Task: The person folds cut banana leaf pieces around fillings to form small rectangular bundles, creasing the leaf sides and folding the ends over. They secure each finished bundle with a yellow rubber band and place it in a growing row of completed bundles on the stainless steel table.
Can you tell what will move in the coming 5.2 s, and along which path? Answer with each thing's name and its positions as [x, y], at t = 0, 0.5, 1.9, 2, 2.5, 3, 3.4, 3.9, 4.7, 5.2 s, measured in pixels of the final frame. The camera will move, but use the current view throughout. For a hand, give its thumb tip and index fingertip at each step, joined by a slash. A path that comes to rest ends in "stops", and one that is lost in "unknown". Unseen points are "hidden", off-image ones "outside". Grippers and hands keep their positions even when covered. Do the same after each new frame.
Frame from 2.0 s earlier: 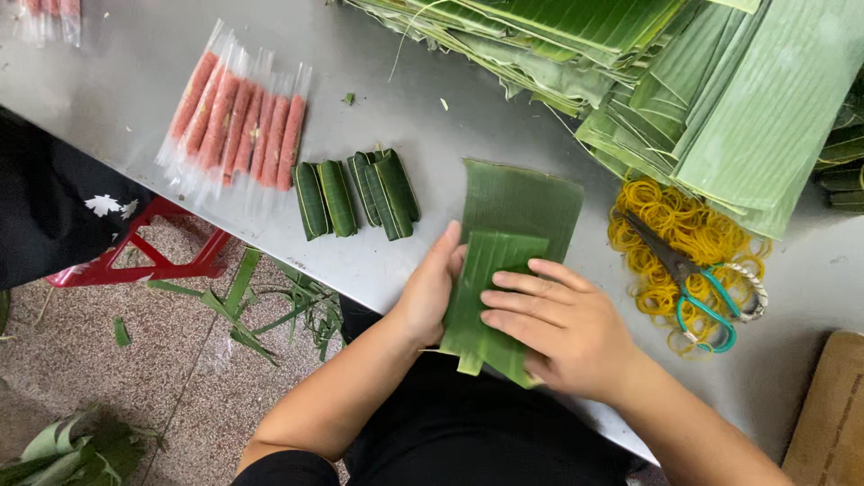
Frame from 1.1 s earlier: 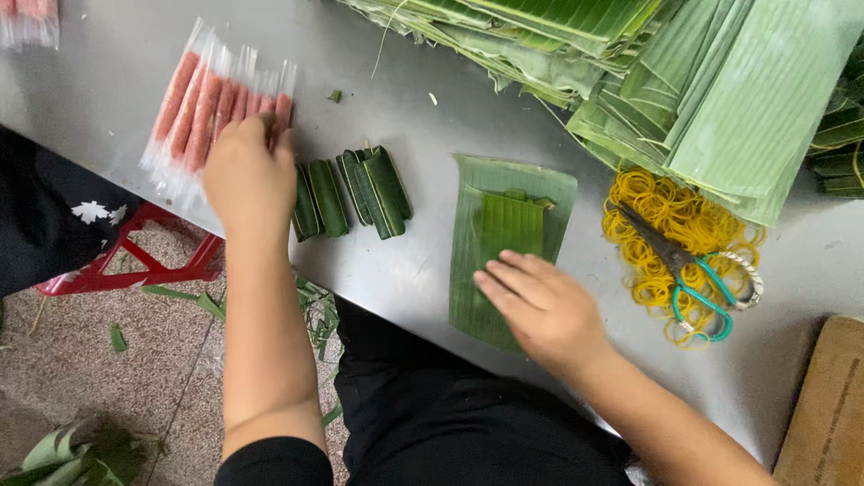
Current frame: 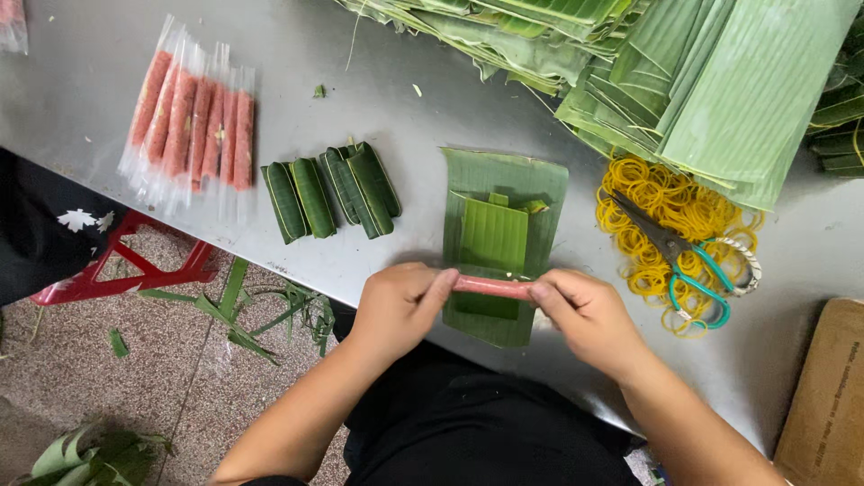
banana leaf wrapper: [501, 246] [501, 246] [505, 234] [504, 221] [490, 229] [492, 233] [493, 225] [491, 209] [493, 270] [502, 281]
left hand: [453, 279]/[447, 290] [468, 320]/[474, 278] [470, 316]/[486, 298] [477, 293]/[489, 276] [485, 315]/[487, 290] [478, 290]/[478, 272] [482, 254]/[477, 238] [478, 227]/[480, 178] [496, 287]/[496, 230] [501, 314]/[494, 239]
right hand: [535, 290]/[531, 303] [510, 323]/[507, 281] [509, 347]/[507, 280] [512, 316]/[513, 269] [505, 309]/[502, 275] [502, 293]/[495, 262] [505, 270]/[498, 238] [510, 230]/[504, 187] [496, 325]/[486, 264] [507, 308]/[496, 248]

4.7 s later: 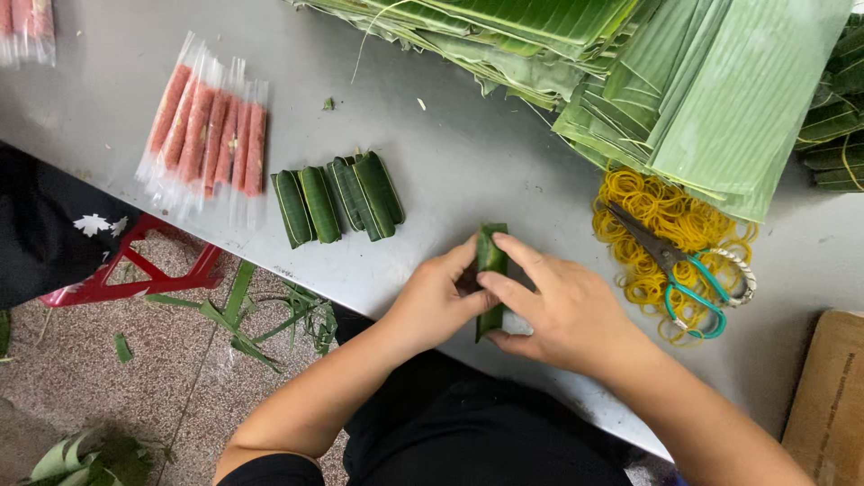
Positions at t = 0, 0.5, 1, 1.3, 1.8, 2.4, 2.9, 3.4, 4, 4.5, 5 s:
banana leaf wrapper: [491, 277] [498, 286] [520, 311] [511, 311] [512, 314] [519, 316] [522, 298] [525, 314] [484, 264] [496, 316] [506, 308]
yellow rubber band: hidden hidden hidden hidden hidden hidden hidden [545, 275] [540, 283] [536, 289] [491, 305]
left hand: [496, 297]/[497, 240] [501, 323]/[495, 250] [483, 303]/[519, 295] [491, 309]/[524, 300] [488, 347]/[518, 276] [524, 366]/[507, 267] [515, 357]/[508, 250] [509, 357]/[521, 264] [472, 291]/[494, 231] [515, 346]/[486, 275] [505, 364]/[524, 256]
right hand: [496, 335]/[487, 274] [507, 317]/[497, 258] [499, 311]/[499, 297] [481, 322]/[487, 291] [529, 286]/[509, 285] [616, 228]/[622, 219] [659, 226]/[666, 219] [574, 273]/[560, 274] [500, 343]/[506, 315] [524, 307]/[520, 242] [524, 312]/[508, 265]

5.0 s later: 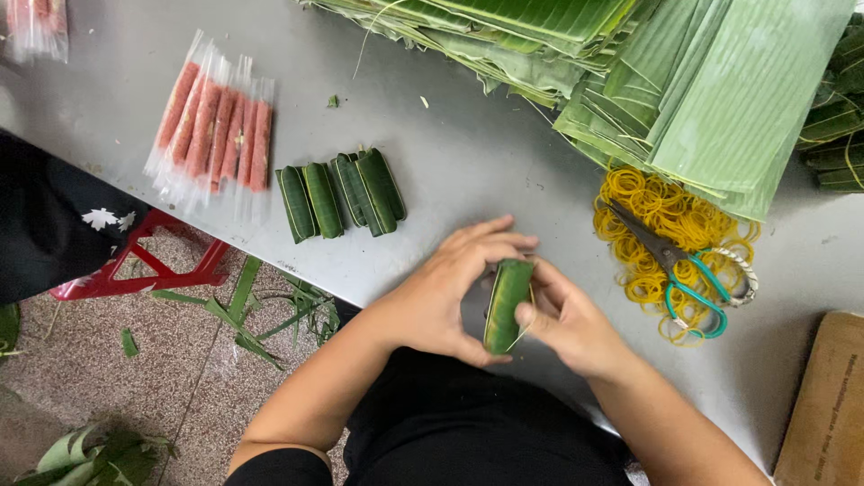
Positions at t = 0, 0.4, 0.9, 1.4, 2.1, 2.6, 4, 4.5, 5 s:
banana leaf wrapper: [508, 306] [456, 299] [327, 196] stops
yellow rubber band: [493, 304] [420, 257] [328, 197] [333, 198] [333, 198] [333, 198] [333, 198] [333, 198] hidden
bunch of pale banana leaf sheets: [749, 97] [749, 97] [752, 71] [755, 53] [748, 51] [674, 151] [503, 191] [491, 181] [511, 197]
left hand: [506, 362]/[525, 254] [459, 345]/[461, 245] [336, 236]/[300, 165] [514, 296]/[541, 262] [518, 292]/[539, 260] [604, 281]/[616, 200] [446, 249]/[432, 164] [451, 301]/[415, 245] [432, 189]/[468, 157]
right hand: [525, 311]/[511, 264] [576, 273]/[580, 262] [632, 154]/[716, 81] [666, 116]/[718, 62] [677, 132]/[720, 54] [610, 296]/[651, 229] [545, 163]/[570, 72] [488, 266]/[503, 219] [528, 210]/[529, 182]

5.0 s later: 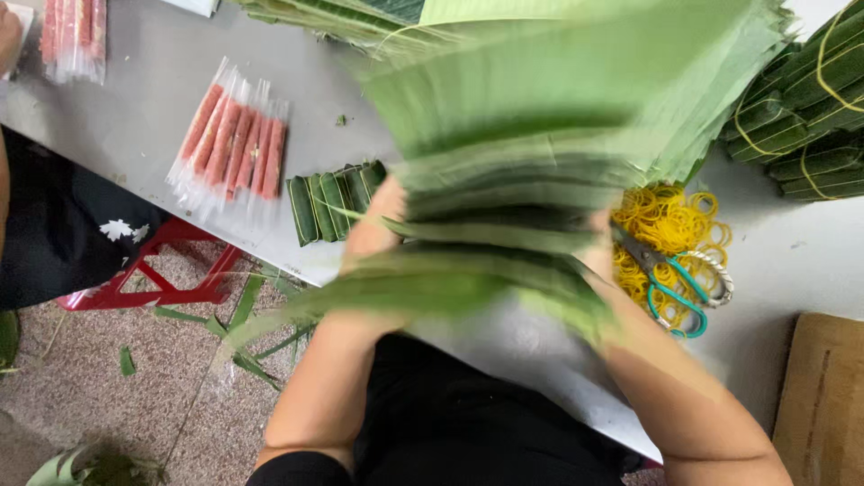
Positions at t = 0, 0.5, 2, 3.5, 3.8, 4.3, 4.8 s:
bunch of pale banana leaf sheets: [499, 203] [529, 212] [323, 136] [484, 275] [498, 238] [496, 175] [491, 163]
left hand: [428, 197]/[463, 172] [472, 285]/[422, 122] [326, 197]/[273, 151] [452, 346]/[339, 119] [337, 244]/[318, 113] [232, 153]/[202, 118] [427, 187]/[414, 169]
right hand: [519, 222]/[520, 197] [578, 180]/[568, 140] [527, 321]/[490, 233] [542, 217]/[538, 171] [514, 261]/[513, 206] [512, 211]/[514, 183] [532, 175]/[527, 156]

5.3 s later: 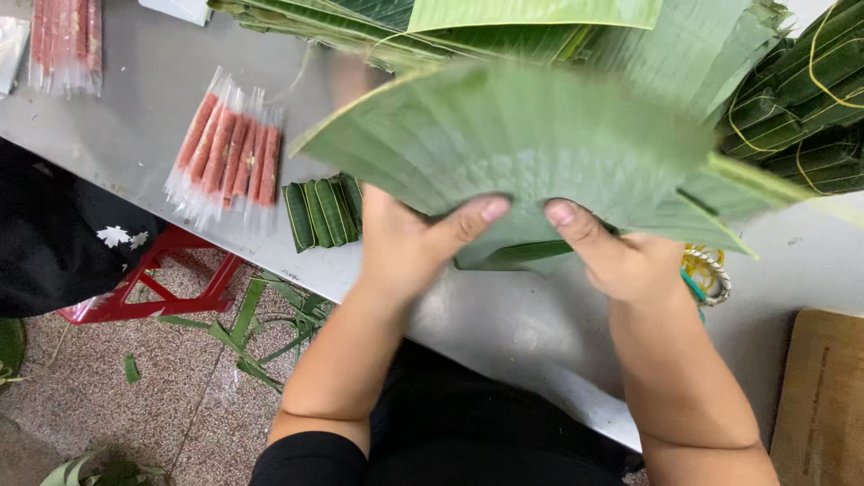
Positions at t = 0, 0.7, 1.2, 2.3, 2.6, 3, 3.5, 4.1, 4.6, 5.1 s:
bunch of pale banana leaf sheets: [527, 155] [474, 138] [316, 142] [437, 223] [434, 238] [409, 272] [322, 304] [344, 350] [330, 392] [295, 458]
teal-handled scissors: [693, 279] [693, 279] [693, 279] [646, 260] [708, 254] [512, 298] [425, 311] [422, 345] [415, 370] [380, 415]
left hand: [500, 206]/[472, 129] [469, 191]/[453, 158] [360, 189]/[349, 157] [410, 248]/[426, 227] [405, 247]/[413, 221] [354, 307]/[356, 243] [322, 331]/[309, 308] [345, 353]/[339, 325] [332, 388]/[334, 352] [303, 444]/[314, 409]
right hand: [550, 207]/[568, 158] [519, 215]/[512, 187] [547, 221]/[542, 158] [669, 300]/[687, 264] [692, 298]/[740, 270] [516, 373]/[529, 285] [450, 317]/[469, 308] [424, 337]/[423, 308] [386, 346]/[373, 320] [354, 407]/[360, 382]

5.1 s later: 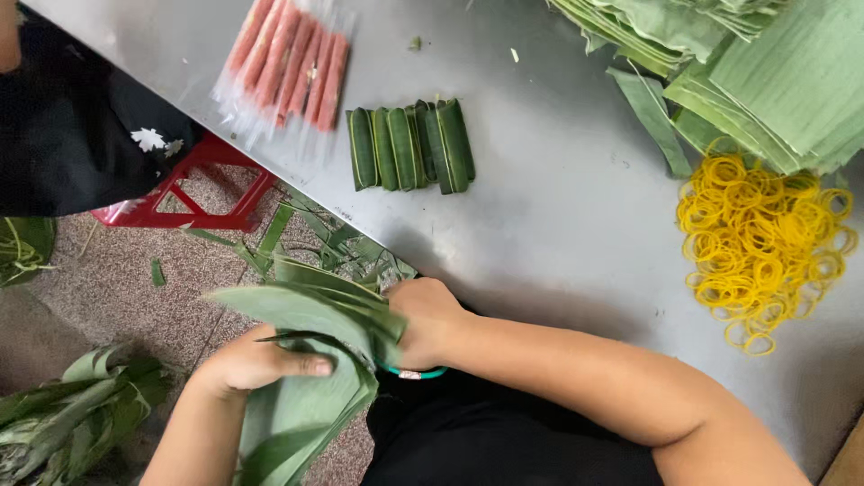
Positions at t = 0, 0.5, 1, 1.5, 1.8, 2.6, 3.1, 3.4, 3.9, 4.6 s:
bunch of pale banana leaf sheets: [311, 385] [269, 378] [525, 215] [564, 197] [567, 196] [543, 292] stops
teal-handled scissors: [405, 364] [441, 324] [855, 307] [816, 308] stops
large light green banana leaf: outside outside outside outside outside [601, 92] [786, 66] [654, 97] outside outside
banana leaf strip with yellowed edge: hidden hidden hidden hidden hidden [462, 44] [462, 84] [463, 75] [298, 54] [274, 144]
left hand: [321, 375]/[332, 342] [261, 332]/[280, 297] [573, 402]/[569, 383] [587, 326]/[604, 310] [572, 305]/[618, 289] [522, 126]/[544, 107] [424, 105]/[439, 89] [467, 110]/[519, 90] [339, 46]/[368, 38] [289, 165]/[293, 119]
right hand: [375, 349]/[383, 326] [439, 348]/[461, 329] [794, 340]/[820, 367] [817, 222]/[845, 200] outside [721, 155]/[721, 126] [847, 96]/[859, 98] [747, 120]/[737, 125] outside [578, 251]/[585, 171]

